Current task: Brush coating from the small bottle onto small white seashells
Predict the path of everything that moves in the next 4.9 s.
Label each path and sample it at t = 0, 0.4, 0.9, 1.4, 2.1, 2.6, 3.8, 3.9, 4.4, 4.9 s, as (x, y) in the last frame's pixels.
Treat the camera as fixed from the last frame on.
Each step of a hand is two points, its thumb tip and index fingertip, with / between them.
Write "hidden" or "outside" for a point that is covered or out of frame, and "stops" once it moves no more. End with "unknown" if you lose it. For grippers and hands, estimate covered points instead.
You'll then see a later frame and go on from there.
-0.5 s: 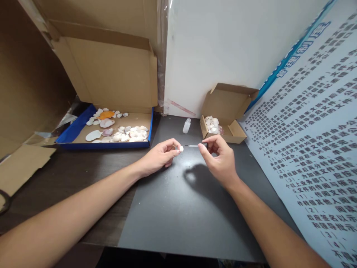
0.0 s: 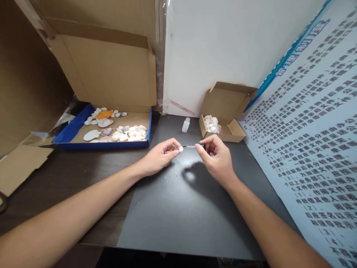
black bottle cap with applicator brush: (196, 147) (195, 148) (192, 153) (192, 151) (194, 149) (190, 150) (192, 151) (194, 149) (194, 148) (192, 151)
left hand: (182, 151)/(180, 152) (184, 152)/(180, 153) (182, 156)/(178, 157) (184, 153)/(178, 153) (179, 149)/(174, 149) (179, 147)/(173, 149) (179, 144)/(173, 149) stops
right hand: (197, 146)/(202, 147) (196, 147)/(201, 147) (191, 154)/(195, 151) (193, 150)/(198, 148) (193, 149)/(198, 149) (191, 151)/(198, 154) (193, 151)/(200, 152) (194, 150)/(200, 150) (194, 150)/(201, 151) (192, 153)/(199, 153)

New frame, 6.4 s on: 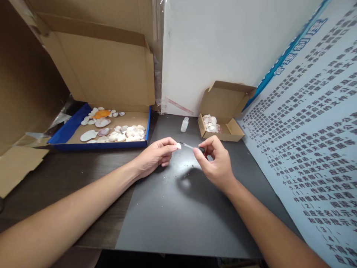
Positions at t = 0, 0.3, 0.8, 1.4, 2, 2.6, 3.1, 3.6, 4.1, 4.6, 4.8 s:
right hand: (193, 150)/(201, 150) (192, 154)/(199, 154) (190, 155)/(199, 155) (191, 154)/(198, 156) (193, 153)/(201, 153) (194, 150)/(201, 151) (191, 155)/(199, 156) (193, 152)/(201, 152) (190, 157)/(198, 157) (189, 156)/(198, 157) (193, 153)/(201, 154)

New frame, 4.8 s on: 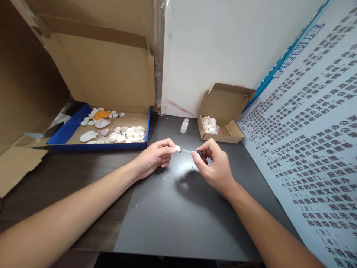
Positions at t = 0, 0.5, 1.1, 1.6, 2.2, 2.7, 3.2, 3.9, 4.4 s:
left hand: (179, 149)/(172, 153) (180, 151)/(173, 154) (175, 152)/(172, 152) (176, 153)/(173, 153) (174, 156)/(172, 153) (176, 154)/(173, 154) (176, 153)/(174, 153) stops

